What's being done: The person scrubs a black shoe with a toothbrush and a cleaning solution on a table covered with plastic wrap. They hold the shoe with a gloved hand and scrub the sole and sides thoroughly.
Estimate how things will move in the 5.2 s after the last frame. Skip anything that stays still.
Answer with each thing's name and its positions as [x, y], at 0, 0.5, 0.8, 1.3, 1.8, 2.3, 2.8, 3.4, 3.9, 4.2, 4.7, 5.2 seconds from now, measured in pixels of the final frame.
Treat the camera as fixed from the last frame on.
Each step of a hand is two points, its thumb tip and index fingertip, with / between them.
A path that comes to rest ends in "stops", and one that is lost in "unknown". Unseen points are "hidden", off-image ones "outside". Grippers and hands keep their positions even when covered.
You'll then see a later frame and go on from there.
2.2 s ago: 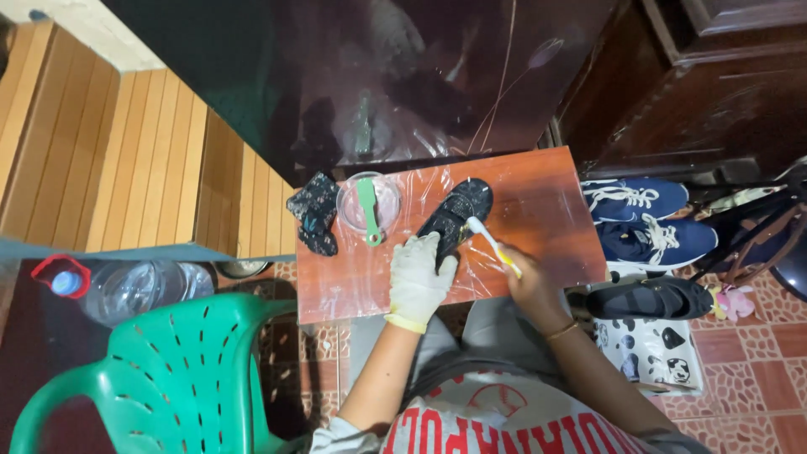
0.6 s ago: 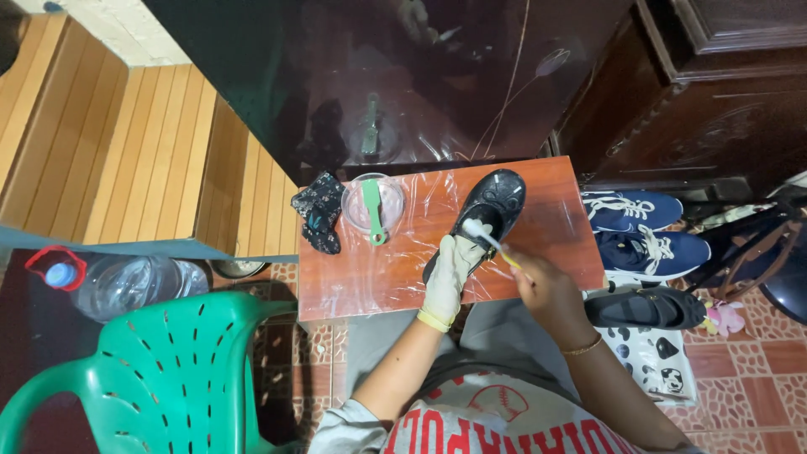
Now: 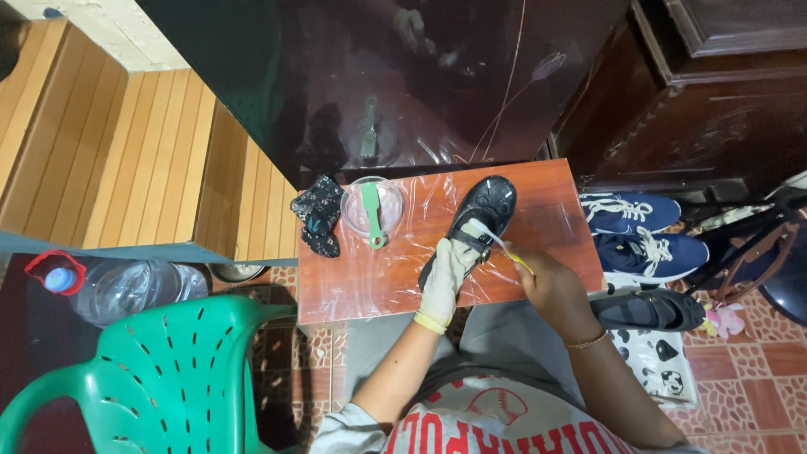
black strap shoe: [472, 232] [457, 231] [455, 242] [457, 257] [463, 257] [471, 253] [474, 254] [473, 248] stops
white and yellow toothbrush: [512, 255] [505, 267] [490, 291] [493, 293] [488, 291] [485, 292] [505, 272] [494, 261] [483, 255] [480, 242] [479, 240] [490, 264]
left hand: [474, 250]/[463, 225] [472, 230]/[460, 225] [439, 235]/[445, 216] [453, 243]/[461, 233] [459, 251]/[464, 240] [464, 258]/[466, 237] [466, 258]/[471, 241] [469, 258]/[477, 242] [475, 256]/[458, 222] [466, 255]/[458, 226] [464, 253]/[458, 231] [461, 253]/[459, 234]
right hand: [510, 266]/[511, 257] [508, 276]/[506, 260] [492, 295]/[481, 284] [496, 294]/[485, 283] [487, 296]/[481, 279] [491, 302]/[482, 283] [521, 287]/[504, 272] [508, 285]/[496, 274] [516, 289]/[489, 279] [500, 270]/[484, 260] [485, 266]/[479, 259] [492, 302]/[481, 287]

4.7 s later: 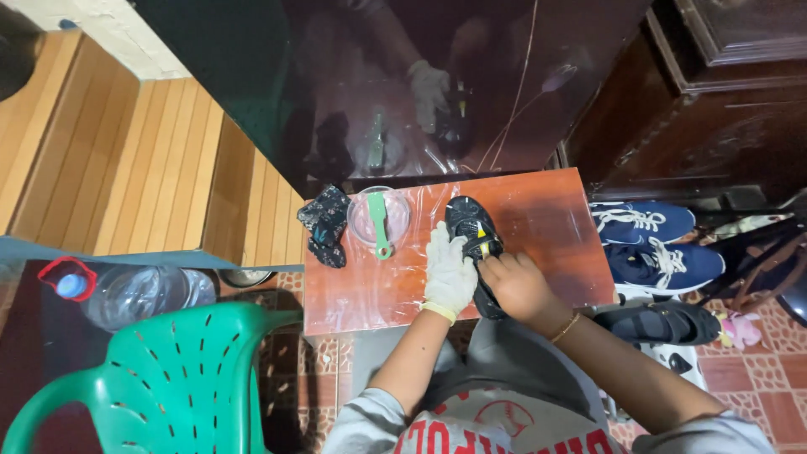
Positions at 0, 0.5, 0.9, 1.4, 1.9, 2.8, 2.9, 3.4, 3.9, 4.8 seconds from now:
white and yellow toothbrush: [484, 248] [495, 273] [489, 261] [497, 304] [487, 307] [493, 295] [492, 292] [483, 286] [483, 274] [476, 285]
left hand: [469, 260]/[464, 238] [466, 260]/[464, 242] [466, 259]/[463, 243] [466, 259]/[463, 240] [462, 263]/[463, 240] [466, 260]/[462, 240] [466, 260]/[464, 241] [466, 261]/[463, 240] [464, 256]/[462, 233] [489, 313]/[450, 249]
right hand: [490, 275]/[484, 267] [498, 312]/[486, 297] [489, 299]/[486, 291] [482, 336]/[492, 324] [497, 347]/[489, 327] [493, 336]/[490, 321] [491, 332]/[488, 318] [483, 327]/[478, 314] [489, 317]/[482, 301] [494, 330]/[484, 307]

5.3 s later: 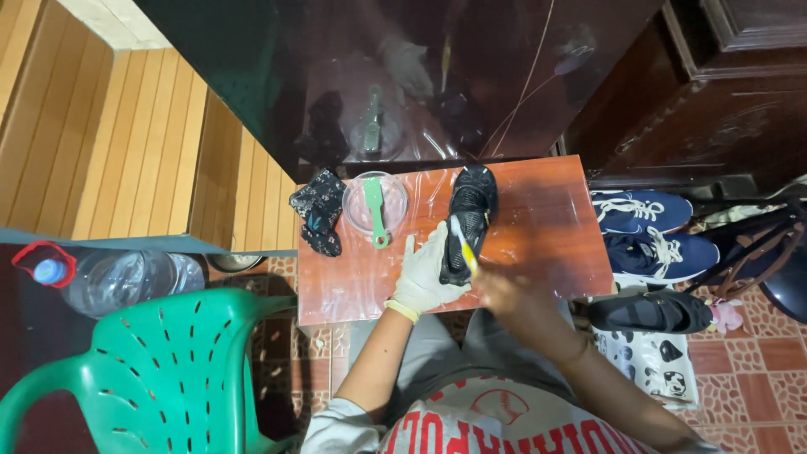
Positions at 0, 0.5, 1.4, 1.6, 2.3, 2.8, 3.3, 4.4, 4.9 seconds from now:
white and yellow toothbrush: [468, 255] [473, 230] [467, 252] [461, 278] [469, 215] [468, 262] [492, 285] [539, 265] [507, 253]
right hand: [487, 296]/[474, 282] [482, 267]/[475, 248] [477, 292]/[468, 274] [470, 314]/[461, 296] [472, 249]/[464, 226] [483, 303]/[473, 280] [516, 307]/[503, 289] [574, 281]/[560, 273] [563, 258]/[543, 251]

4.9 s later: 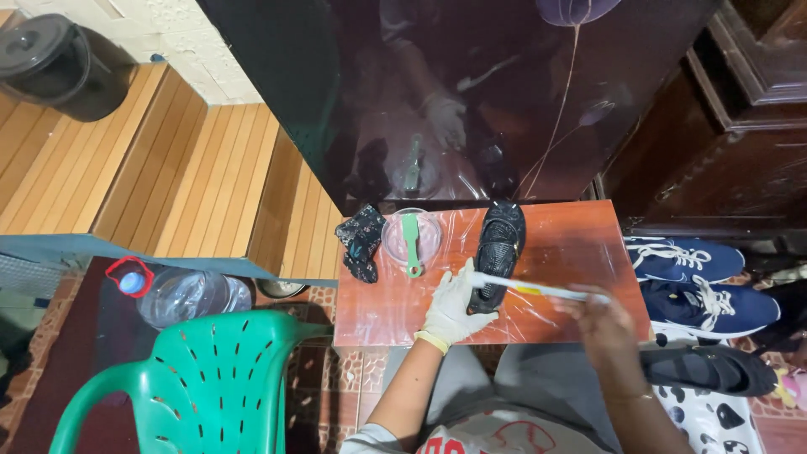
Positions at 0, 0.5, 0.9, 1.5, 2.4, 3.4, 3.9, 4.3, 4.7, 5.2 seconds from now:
black strap shoe: [497, 256] [496, 256] [499, 249] [497, 252] [496, 249] [512, 257] [511, 258] [516, 255] [522, 261] [514, 263]
white and yellow toothbrush: [537, 289] [467, 233] [451, 244] [463, 244] [561, 272] [540, 266] [545, 281] [523, 312] [539, 300] [515, 322]
left hand: [494, 317]/[472, 262] [499, 317]/[469, 260] [496, 317]/[477, 269] [499, 317]/[472, 259] [493, 300]/[462, 247] [499, 312]/[492, 268] [489, 306]/[493, 270] [485, 298]/[494, 269] [484, 310]/[505, 279] [499, 310]/[476, 265]
right hand: [593, 297]/[574, 289] [490, 239]/[485, 228] [462, 255]/[455, 247] [488, 246]/[479, 243] [574, 304]/[568, 288] [554, 289]/[549, 294] [564, 305]/[555, 292] [549, 328]/[541, 322] [548, 325]/[550, 322] [532, 341]/[520, 323]

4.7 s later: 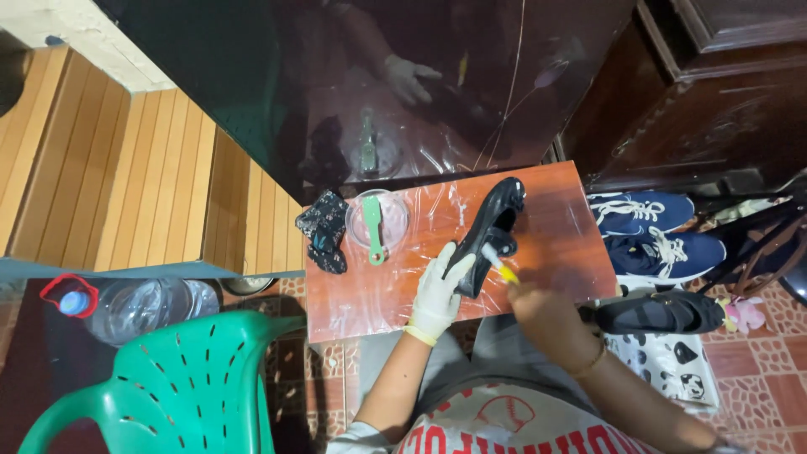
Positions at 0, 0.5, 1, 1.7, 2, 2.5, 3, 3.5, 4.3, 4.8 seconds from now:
black strap shoe: [488, 236] [480, 237] [479, 236] [478, 234] [475, 235] [477, 236] [476, 233] [470, 235] [478, 240] [475, 245]
white and yellow toothbrush: [508, 274] [486, 298] [478, 290] [473, 272] [462, 277] [480, 280] [497, 275] [489, 262] [476, 291] [499, 262]
left hand: [455, 288]/[473, 256] [469, 287]/[442, 243] [470, 288]/[439, 242] [467, 281]/[443, 244] [465, 285]/[439, 245] [469, 283]/[443, 245] [454, 281]/[449, 246] [464, 281]/[445, 245] [455, 283]/[442, 264] [461, 287]/[427, 255]
right hand: [518, 298]/[519, 294] [504, 315]/[491, 299] [491, 306]/[478, 297] [481, 273]/[480, 274] [462, 285]/[458, 278] [493, 287]/[483, 281] [514, 281]/[500, 289] [507, 266]/[511, 258] [481, 318]/[482, 314] [517, 280]/[510, 293]

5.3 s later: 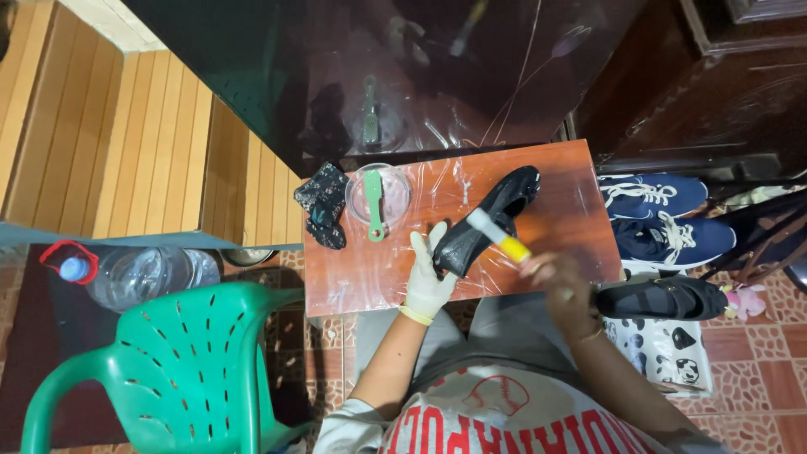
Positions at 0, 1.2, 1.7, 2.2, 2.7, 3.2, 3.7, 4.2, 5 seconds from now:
black strap shoe: [487, 222] [485, 215] [491, 219] [494, 225] [486, 217] [487, 215] [484, 213] [479, 202] [458, 201]
white and yellow toothbrush: [516, 251] [504, 264] [550, 212] [532, 223] [529, 245] [547, 213] [528, 223] [416, 209] [528, 230]
left hand: [462, 263]/[414, 232] [462, 262]/[421, 226] [459, 263]/[455, 229] [459, 269]/[467, 239] [458, 264]/[451, 232] [461, 264]/[452, 230] [464, 260]/[448, 227] [465, 261]/[447, 231] [435, 228]/[432, 208]
right hand: [553, 278]/[528, 286] [548, 267]/[529, 292] [577, 232]/[555, 241] [544, 241]/[541, 252] [533, 270]/[532, 276] [557, 235]/[552, 239] [535, 248]/[533, 248] [422, 226]/[417, 219] [548, 254]/[544, 245]

